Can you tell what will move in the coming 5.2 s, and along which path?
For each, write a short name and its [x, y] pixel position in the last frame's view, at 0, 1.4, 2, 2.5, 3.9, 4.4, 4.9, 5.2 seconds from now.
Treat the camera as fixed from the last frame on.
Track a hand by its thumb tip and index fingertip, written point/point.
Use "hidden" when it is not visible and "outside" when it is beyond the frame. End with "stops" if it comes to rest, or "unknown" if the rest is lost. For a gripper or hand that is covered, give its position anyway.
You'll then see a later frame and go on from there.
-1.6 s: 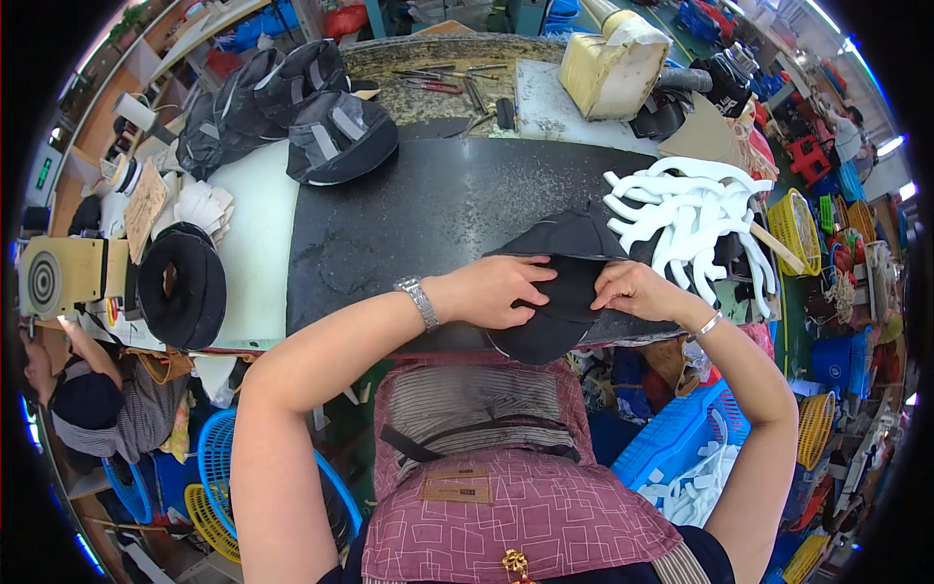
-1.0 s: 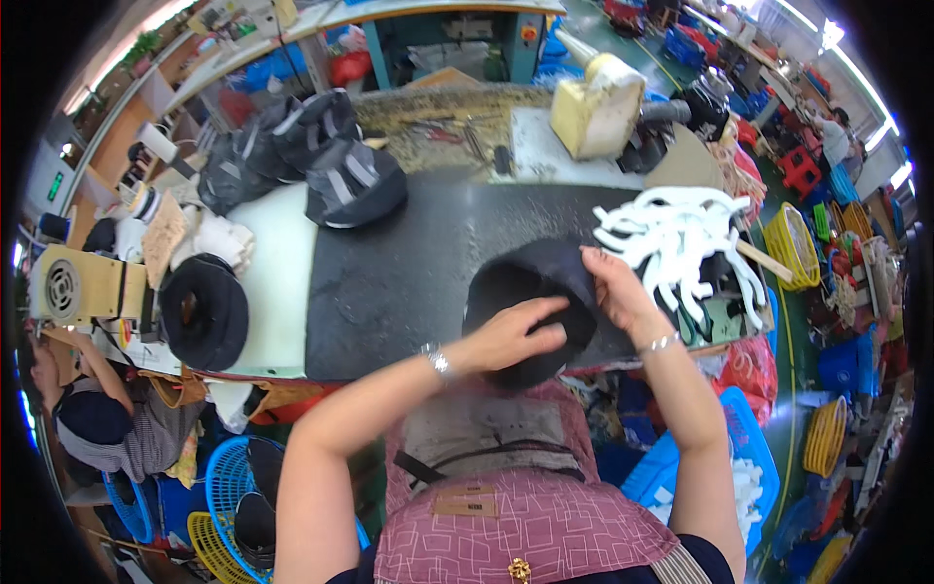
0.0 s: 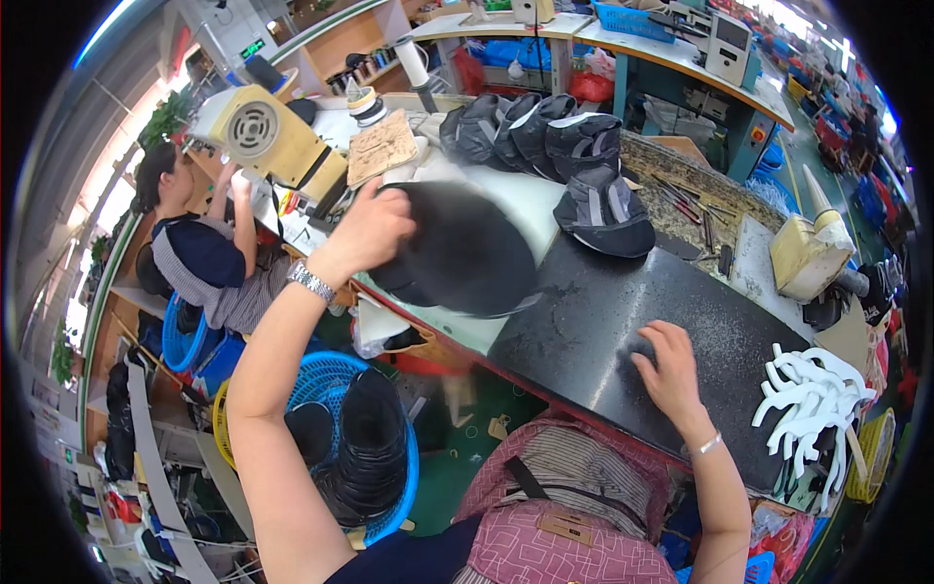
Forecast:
black shoe upper: [455, 248] [420, 228] stops
black shoe upper with grey lining: [604, 213] [654, 346] [660, 333] [660, 333] [665, 340] stops
curved white foam strip: hidden hidden hidden hidden [647, 392] [645, 375] [666, 381] [670, 383]
left hand: [397, 241]/[405, 243] [635, 375]/[638, 358] [756, 459]/[782, 432] [776, 437]/[790, 412] [667, 363]/[652, 354] [682, 331]/[654, 366] [650, 379]/[656, 366] [654, 381]/[657, 372]
right hand: [637, 360]/[644, 330] [693, 405]/[701, 368] [782, 396]/[791, 385] [788, 438]/[796, 431] [653, 412]/[653, 396] [660, 380]/[663, 377] [680, 395]/[691, 390] [685, 388]/[691, 390]

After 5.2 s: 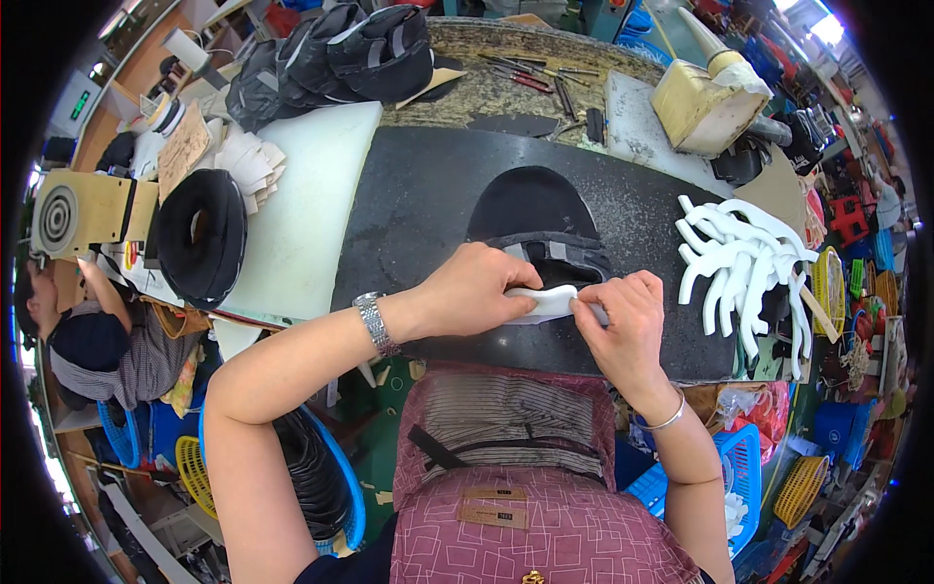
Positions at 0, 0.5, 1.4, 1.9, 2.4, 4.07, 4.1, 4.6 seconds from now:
black shoe upper with grey lining: [537, 241] [523, 247] [503, 255] [533, 260] [520, 265] [549, 307] [549, 298] [558, 280]
curved white foam strip: [556, 301] [551, 311] [526, 316] [550, 336] [531, 346] [559, 258] [554, 248] [493, 335]
left hand: [533, 305]/[535, 290] [523, 317]/[520, 295] [515, 333]/[503, 326] [514, 291]/[508, 268] [476, 345]/[476, 329] [585, 379]/[609, 356] [591, 370]/[617, 349] [475, 205]/[509, 220]
right hand: [578, 301]/[587, 304] [566, 325]/[578, 311] [541, 306]/[542, 288] [544, 377]/[542, 341] [529, 365]/[533, 333] [574, 284]/[579, 260] [571, 276]/[571, 249] [677, 245]/[684, 234]

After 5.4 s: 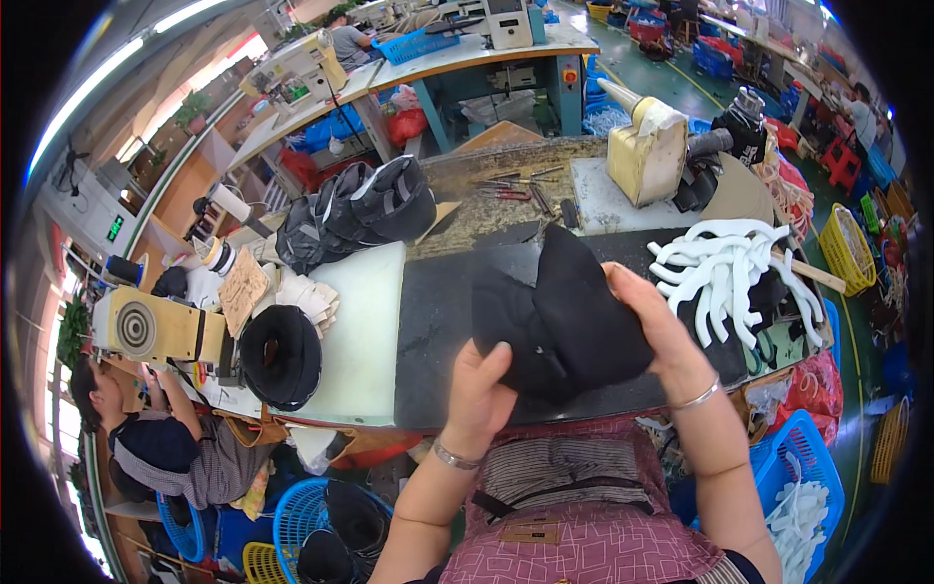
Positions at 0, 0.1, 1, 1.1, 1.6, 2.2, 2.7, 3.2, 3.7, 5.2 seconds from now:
black shoe upper with grey lining: [559, 321] [530, 310] [534, 331] [517, 335] [510, 333] [495, 330] [493, 347] [530, 378] [540, 377] [501, 369]
left hand: [501, 346]/[518, 321] [509, 352]/[511, 318] [521, 383]/[548, 320] [509, 386]/[535, 311] [535, 387]/[529, 312] [542, 383]/[535, 329] [543, 382]/[542, 343] [460, 367]/[505, 350] [487, 415]/[543, 389] [519, 388]/[510, 348]
right hand: [602, 288]/[585, 285] [591, 287]/[578, 285] [544, 261]/[553, 255] [531, 277]/[543, 280] [511, 273]/[519, 292] [542, 269]/[546, 258] [542, 372]/[550, 331] [579, 420]/[573, 410] [565, 453]/[558, 432] [553, 397]/[552, 359]

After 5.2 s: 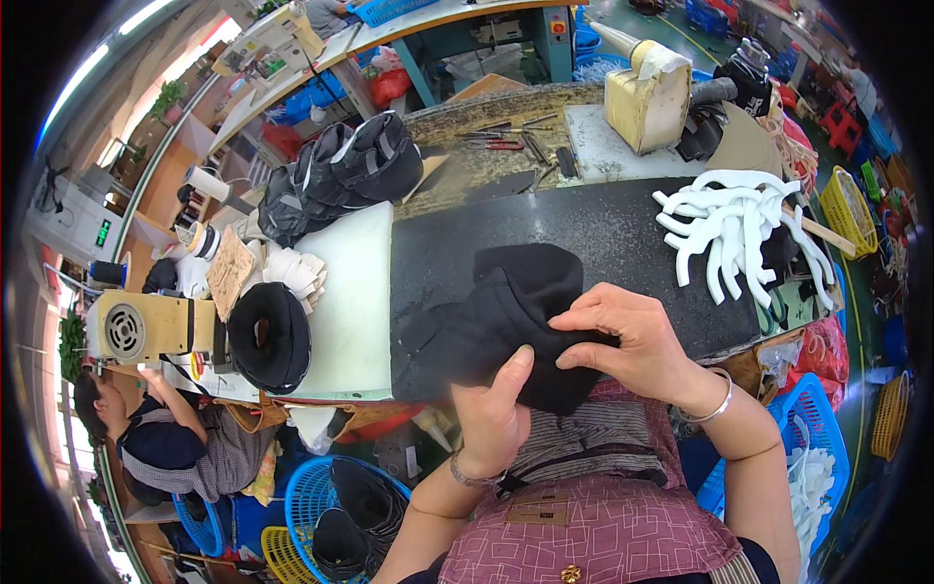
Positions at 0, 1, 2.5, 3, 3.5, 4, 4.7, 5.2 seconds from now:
black shoe upper with grey lining: [504, 333] [447, 352] [471, 353] [448, 330] [458, 335] [502, 325] [564, 305] [576, 307]
left hand: [525, 354]/[512, 308] [498, 357]/[495, 322] [484, 348]/[500, 319] [507, 351]/[516, 312] [519, 352]/[529, 314] [526, 356]/[527, 290] [521, 333]/[493, 280] [529, 317]/[522, 310]
right hand: [564, 362]/[561, 319] [529, 355]/[523, 323] [540, 352]/[546, 341] [538, 351]/[540, 325] [545, 330]/[547, 314] [549, 386]/[552, 363] [580, 333]/[564, 309] [629, 317]/[572, 315]

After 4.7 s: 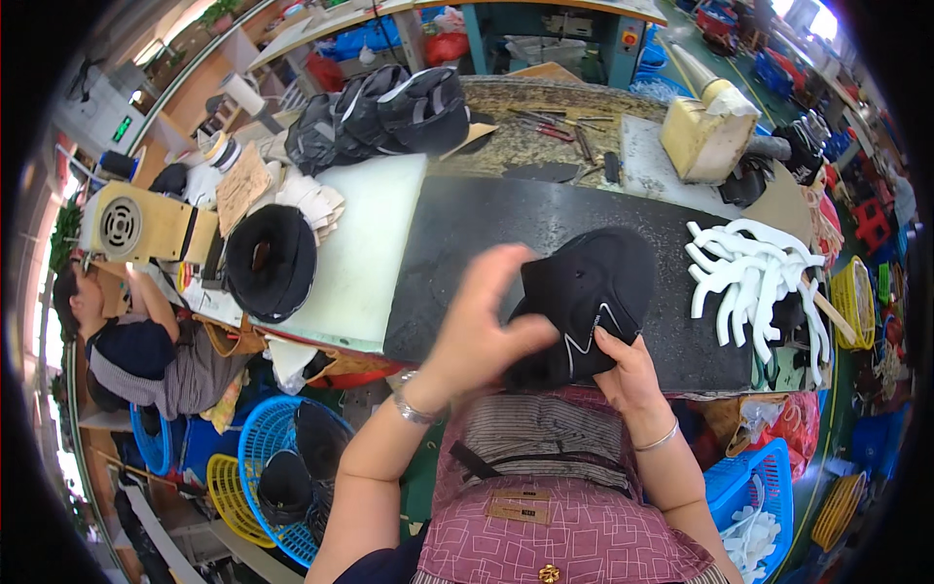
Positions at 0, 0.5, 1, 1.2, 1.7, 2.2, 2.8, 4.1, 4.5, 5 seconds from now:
black shoe upper with grey lining: [584, 304] [599, 309] [609, 319] [610, 319] [605, 326] [608, 336] [607, 349] [621, 336] [571, 269] [592, 300]
left hand: [538, 320]/[524, 259] [552, 306]/[545, 297] [578, 352]/[587, 330] [583, 346]/[586, 313] [586, 379]/[589, 341] [567, 385]/[557, 369] [587, 357]/[579, 349] [572, 334]/[567, 327] [533, 264]/[539, 258] [560, 341]/[565, 325]
right hand: [593, 336]/[581, 307] [646, 334]/[589, 316] [662, 322]/[622, 304] [626, 355]/[620, 319] [628, 353]/[620, 319] [642, 352]/[607, 324] [628, 350]/[606, 325] [601, 378]/[609, 343] [623, 328]/[614, 302] [585, 356]/[593, 332]

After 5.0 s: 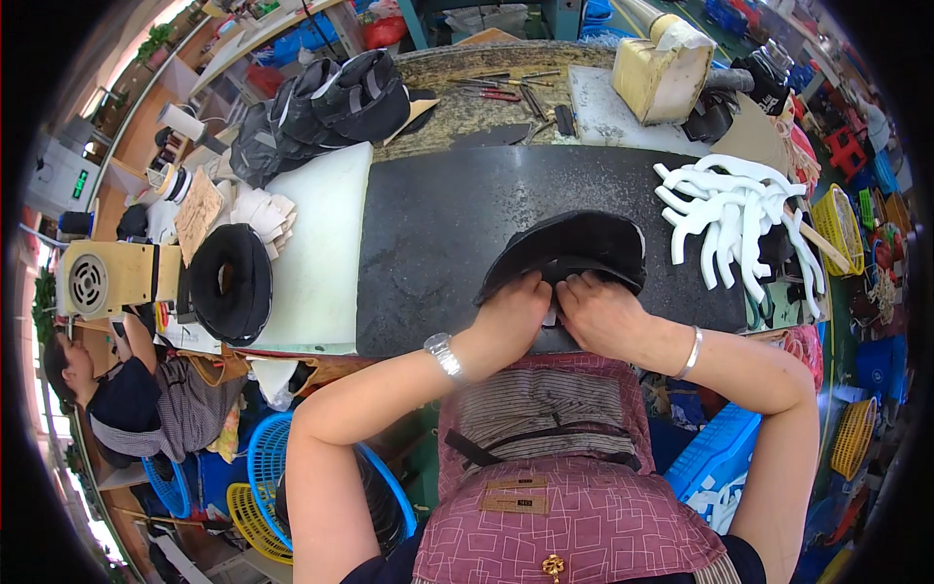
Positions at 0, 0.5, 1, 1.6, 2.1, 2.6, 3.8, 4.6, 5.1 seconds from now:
black shoe upper with grey lining: [565, 263] [565, 266] [613, 297] [636, 290] [652, 290] [662, 289] [660, 296] [635, 298] [623, 290]
left hand: [538, 311]/[541, 293] [503, 344]/[504, 332] [574, 364]/[580, 313] [608, 332]/[617, 319] [661, 347]/[658, 288] [647, 369]/[667, 312] [634, 362]/[651, 314] [571, 342]/[577, 321] [582, 354]/[608, 329]
right hand: [566, 322]/[571, 296] [596, 327]/[582, 314] [630, 332]/[613, 318] [668, 334]/[643, 314] [661, 338]/[647, 314] [697, 340]/[683, 325] [671, 332]/[660, 317] [663, 323]/[650, 301] [657, 356]/[637, 333]

